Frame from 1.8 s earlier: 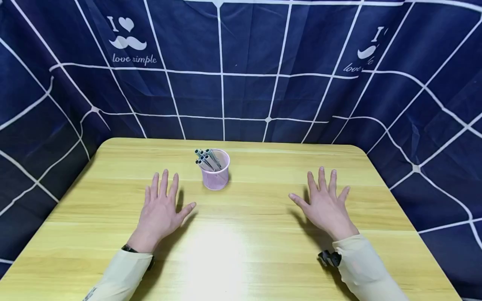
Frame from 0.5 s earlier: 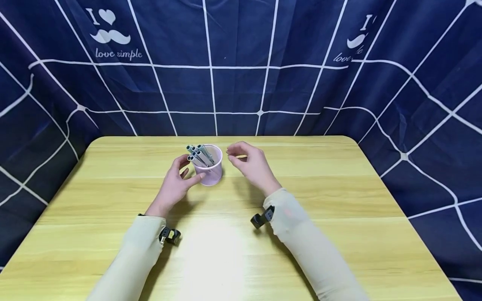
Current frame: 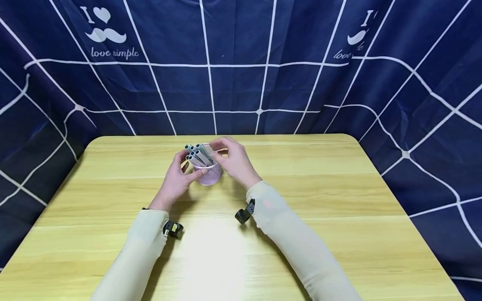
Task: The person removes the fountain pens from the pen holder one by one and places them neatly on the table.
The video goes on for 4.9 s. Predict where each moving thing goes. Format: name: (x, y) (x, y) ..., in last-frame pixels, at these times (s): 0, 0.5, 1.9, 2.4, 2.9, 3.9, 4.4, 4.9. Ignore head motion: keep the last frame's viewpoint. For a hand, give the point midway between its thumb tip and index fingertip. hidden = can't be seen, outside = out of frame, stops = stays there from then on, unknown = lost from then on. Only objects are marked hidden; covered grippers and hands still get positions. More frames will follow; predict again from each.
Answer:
mint green fountain pen: hidden (205, 154) (210, 153) (213, 147) (225, 146) (241, 165) (240, 171) (241, 175)
right hand: (216, 149) (207, 147) (210, 144) (218, 132) (234, 123) (248, 142) (248, 150) (247, 155)

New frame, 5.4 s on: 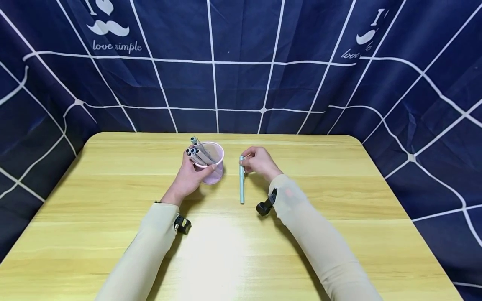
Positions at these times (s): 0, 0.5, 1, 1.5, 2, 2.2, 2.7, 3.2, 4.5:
right hand: (247, 160) (247, 163) (250, 164) (252, 164) (256, 161) (259, 157) (242, 148) (216, 153) (204, 157)

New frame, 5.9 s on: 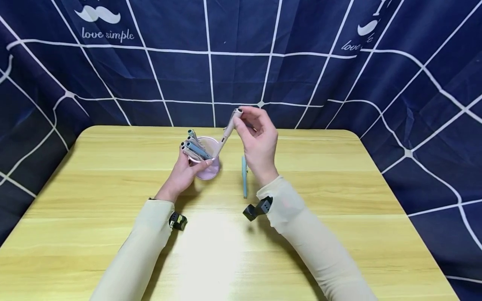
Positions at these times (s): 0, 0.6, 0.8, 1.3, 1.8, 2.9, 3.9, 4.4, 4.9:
pale pink fountain pen: (227, 134) (248, 138) (256, 139) (257, 147) (261, 157) (265, 171) (264, 174) (259, 172) (259, 172)
right hand: (244, 113) (258, 118) (261, 124) (265, 134) (270, 141) (267, 157) (266, 159) (268, 158) (268, 148)

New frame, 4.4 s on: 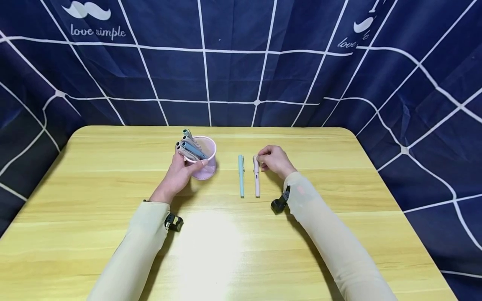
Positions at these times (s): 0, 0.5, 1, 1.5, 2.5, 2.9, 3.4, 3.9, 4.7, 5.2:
blue fountain pen: (194, 151) (194, 151) (194, 151) (194, 151) (190, 150) (190, 150) (191, 148) (192, 148) (202, 145) (216, 139)
right hand: (265, 157) (265, 147) (234, 146) (203, 148) (193, 147) (192, 147) (195, 147) (195, 146) (204, 134) (229, 124)

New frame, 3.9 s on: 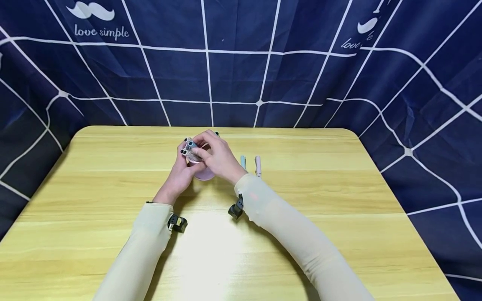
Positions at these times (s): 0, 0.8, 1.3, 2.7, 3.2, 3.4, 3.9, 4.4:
blue fountain pen: (194, 148) (204, 145) (219, 140) (267, 146) (275, 152) (277, 155) (280, 166) (277, 173)
right hand: (197, 146) (207, 134) (232, 124) (283, 124) (291, 130) (290, 133) (287, 143) (284, 150)

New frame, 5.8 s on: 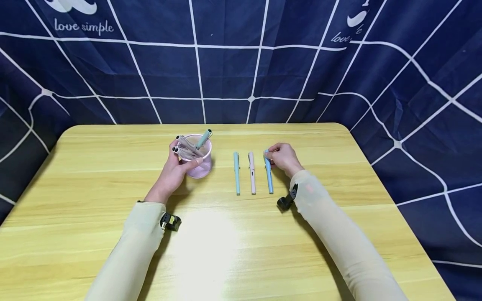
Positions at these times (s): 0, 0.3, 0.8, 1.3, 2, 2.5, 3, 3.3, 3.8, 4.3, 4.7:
taupe grey fountain pen: hidden hidden hidden hidden (187, 154) (187, 154) (187, 154) (183, 153) (184, 154) (185, 151) (190, 144)
right hand: (273, 153) (272, 154) (272, 155) (273, 155) (273, 142) (232, 146) (194, 149) (186, 152) (185, 153) (186, 150) (191, 137)

